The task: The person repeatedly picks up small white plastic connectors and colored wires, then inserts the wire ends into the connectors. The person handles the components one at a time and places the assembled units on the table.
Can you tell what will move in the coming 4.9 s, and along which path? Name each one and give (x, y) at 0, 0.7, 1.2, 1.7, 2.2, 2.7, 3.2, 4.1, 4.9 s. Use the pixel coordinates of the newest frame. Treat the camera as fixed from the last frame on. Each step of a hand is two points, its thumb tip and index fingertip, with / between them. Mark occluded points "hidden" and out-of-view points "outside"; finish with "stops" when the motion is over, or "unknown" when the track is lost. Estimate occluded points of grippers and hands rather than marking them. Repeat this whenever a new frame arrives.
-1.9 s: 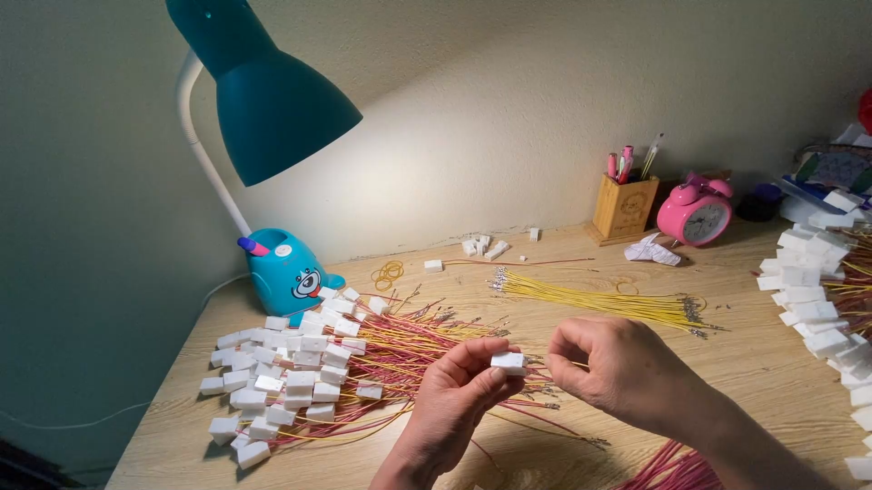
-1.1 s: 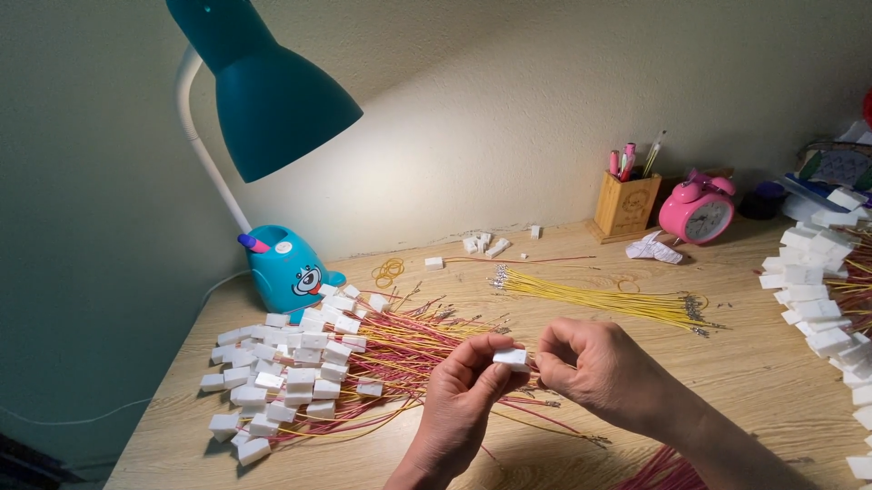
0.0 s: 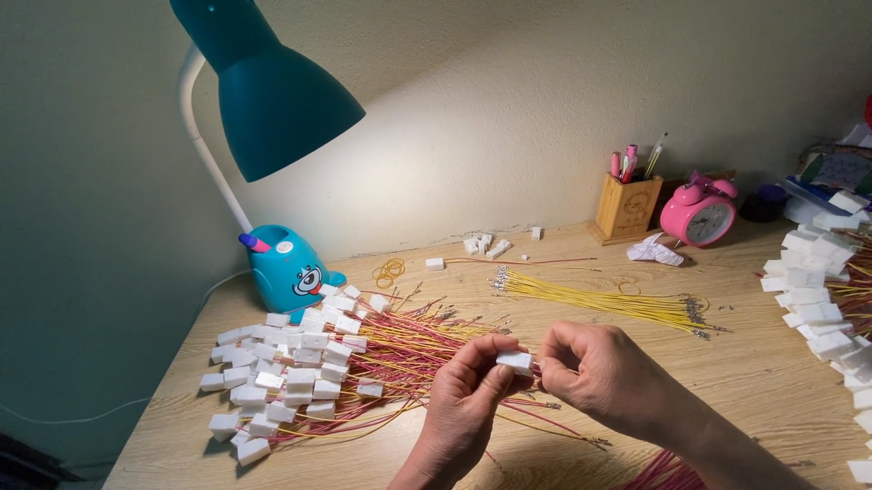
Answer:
white connector with red wire: (514, 362) (513, 364) (415, 314) (347, 324) hidden hidden hidden hidden hidden
yellow wire: (559, 373) (560, 376) (508, 334) (451, 352) hidden hidden hidden hidden hidden
white connector with red wire: hidden hidden hidden outside outside outside (512, 352) (485, 355) (496, 362)
left hand: (513, 365)/(515, 346) (513, 367)/(515, 348) (408, 320)/(418, 300) (326, 329)/(337, 320) (345, 325)/(351, 305) (428, 329)/(431, 312) (470, 335)/(506, 336) (478, 358)/(482, 338) (489, 363)/(494, 347)
right hand: (549, 370)/(554, 381) (533, 363)/(547, 378) (556, 346)/(554, 366) (554, 385)/(551, 375) outside outside (549, 334)/(549, 343) (580, 366)/(583, 376) (511, 295)/(516, 299)

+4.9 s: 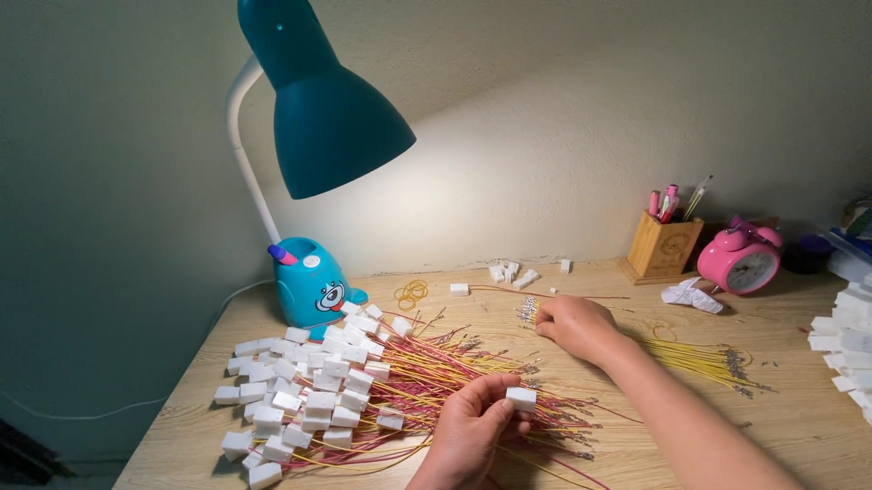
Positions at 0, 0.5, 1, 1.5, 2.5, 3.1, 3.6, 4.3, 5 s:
white connector with red wire: (520, 399) (521, 400) (538, 406) (553, 435) (555, 431) (549, 418) (538, 404) (544, 408) (537, 402)
yellow wire: hidden hidden (670, 386) (642, 436) (622, 420) (625, 403) (637, 406) (619, 416) (608, 421)
left hand: (513, 399)/(519, 382) (515, 400)/(517, 382) (531, 404)/(537, 387) (554, 414)/(553, 424) (547, 404)/(559, 418) (541, 403)/(548, 409) (533, 408)/(537, 383) (543, 413)/(543, 389) (537, 408)/(538, 387)
right hand: (538, 328)/(542, 332) (537, 329)/(548, 335) (584, 365)/(592, 375) (575, 422)/(591, 428) (590, 422)/(605, 430) (590, 404)/(601, 416) (610, 404)/(616, 417) (589, 412)/(601, 425) (574, 411)/(584, 426)

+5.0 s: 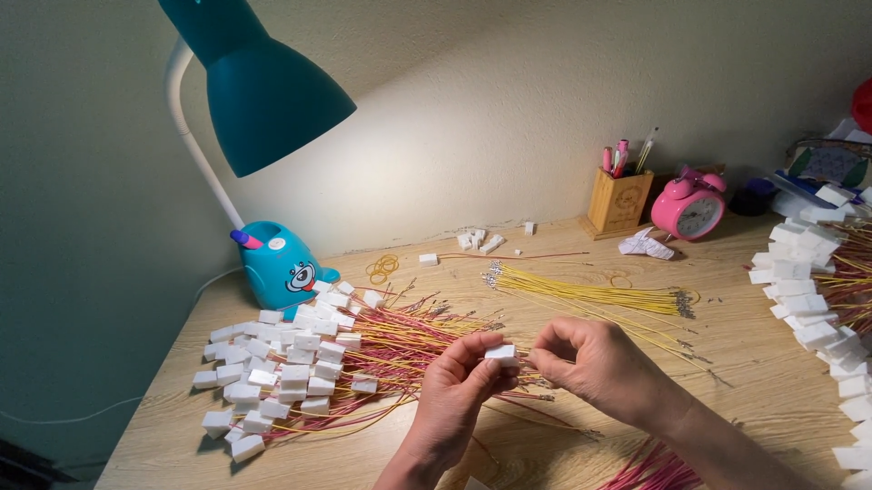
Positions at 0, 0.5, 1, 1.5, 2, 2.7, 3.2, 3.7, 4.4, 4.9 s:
white connector with red wire: (500, 354) (505, 358) (507, 361) (505, 361) (506, 362) (345, 314) hidden hidden hidden hidden
yellow wire: (561, 362) (560, 366) (560, 371) (561, 373) (561, 373) (459, 327) hidden hidden hidden hidden
white connector with red wire: hidden hidden hidden hidden hidden hidden hidden outside (657, 352) (515, 346)
left hand: (499, 359)/(501, 340) (502, 362)/(506, 343) (507, 367)/(509, 347) (504, 366)/(506, 347) (507, 367)/(509, 349) (334, 313)/(350, 304) (308, 326)/(323, 310) (358, 310)/(367, 293) (502, 361)/(506, 321) (507, 351)/(514, 336)
right hand: (531, 357)/(541, 369) (532, 359)/(542, 372) (528, 361)/(539, 374) (527, 360)/(537, 375) (524, 361)/(534, 376) (561, 338)/(557, 354) outside outside (668, 389)/(642, 391) (537, 358)/(536, 369)

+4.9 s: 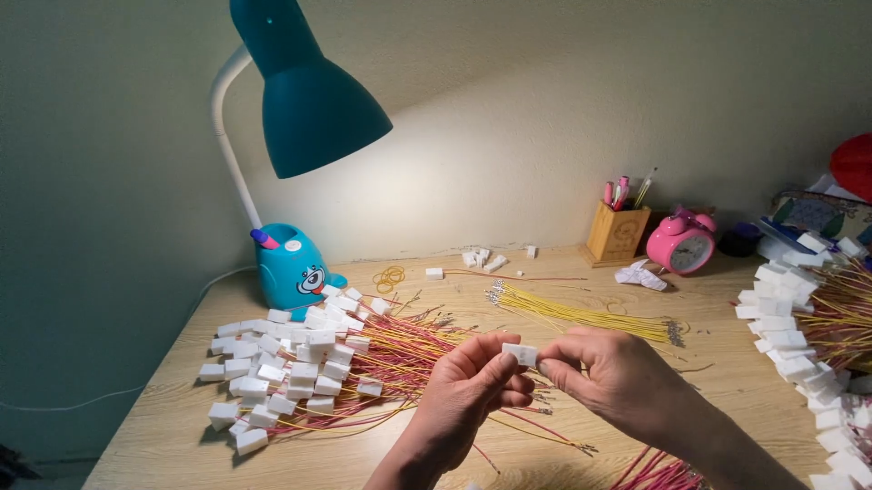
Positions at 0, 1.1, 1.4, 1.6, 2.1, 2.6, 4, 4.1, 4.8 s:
white connector with red wire: (519, 354) (497, 356) (481, 364) (487, 375) (491, 378) (492, 374) (505, 373) (506, 375) (507, 382)
yellow wire: hidden hidden hidden hidden (586, 316) (612, 320) (575, 367) (568, 371) (564, 382)
left hand: (512, 358)/(518, 345) (489, 358)/(492, 342) (474, 364)/(483, 348) (482, 373)/(492, 357) (486, 374)/(495, 358) (487, 370)/(495, 353) (491, 359)/(506, 351) (495, 361)/(506, 359) (501, 364)/(505, 375)
right hand: (540, 367)/(537, 377) (527, 359)/(522, 353) (599, 393)/(600, 402) (577, 351)/(577, 358) (540, 309)/(545, 320) (558, 301)/(554, 306) (552, 367)/(560, 374) (550, 371)/(555, 377) (522, 375)/(522, 368)

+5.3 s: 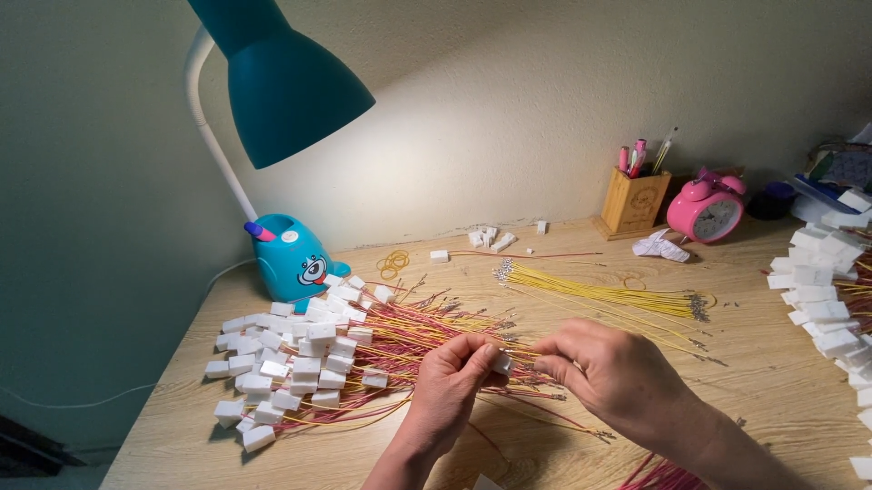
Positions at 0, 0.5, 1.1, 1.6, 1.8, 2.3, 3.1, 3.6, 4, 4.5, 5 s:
white connector with red wire: (500, 362) (512, 365) (509, 353) (515, 356) (517, 358) (518, 359) (522, 362) (524, 363) (524, 363) (524, 362) (339, 291)
yellow wire: (575, 363) (572, 363) (585, 353) (585, 359) (583, 364) (585, 415) (589, 419) (595, 422) (598, 424) (595, 420) (461, 318)
left hand: (496, 345)/(504, 354) (508, 350)/(513, 359) (502, 355)/(507, 335) (509, 358)/(513, 336) (513, 361)/(516, 338) (514, 361)/(518, 340) (514, 362)/(522, 344) (518, 364)/(524, 345) (519, 364)/(525, 347) (518, 364)/(524, 345) (331, 306)/(348, 291)
right hand: (537, 363)/(537, 355) (539, 362)/(547, 374) (559, 356)/(571, 369) (559, 359)/(565, 369) (549, 364)/(558, 374) (545, 367)/(548, 377) (547, 369)/(552, 379) (553, 372)/(556, 380) (551, 373)/(555, 380) (544, 366)/(551, 380) (571, 342)/(567, 362)

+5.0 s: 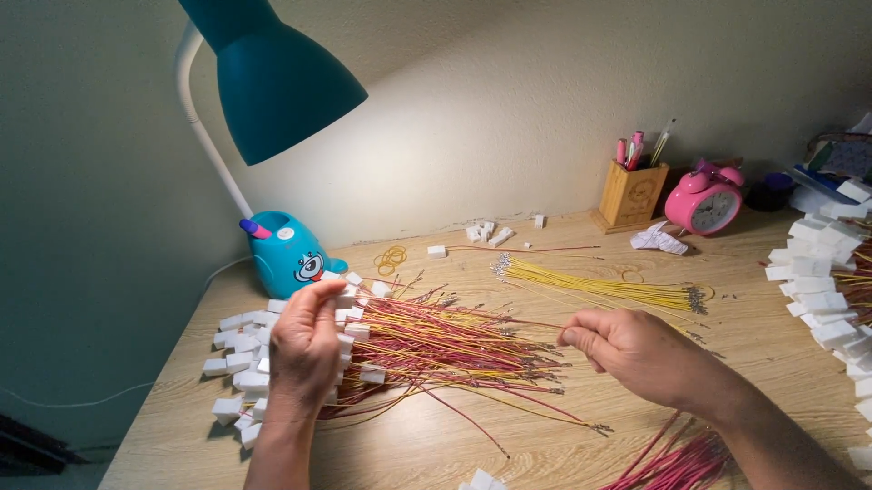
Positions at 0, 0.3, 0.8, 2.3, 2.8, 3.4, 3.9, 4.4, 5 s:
white connector with red wire: (334, 286) (321, 308) hidden hidden hidden hidden hidden hidden hidden
yellow wire: (456, 312) (437, 333) hidden hidden hidden hidden hidden hidden hidden
white connector with red wire: hidden hidden hidden (528, 370) (515, 361) (528, 355) (522, 359) (494, 366) (499, 364)
left hand: (326, 301)/(344, 286) (306, 314)/(320, 302) (321, 303)/(318, 286) (515, 363)/(541, 344) (526, 376)/(509, 321) (523, 373)/(519, 340) (513, 364)/(516, 350) (486, 367)/(492, 346) (493, 365)/(497, 349)
right hand: (566, 335)/(563, 355) (523, 370)/(512, 343) outside (588, 312)/(588, 320) (534, 369)/(531, 373) (550, 361)/(553, 370) (547, 367)/(546, 376) (599, 349)/(596, 351) (527, 288)/(541, 295)

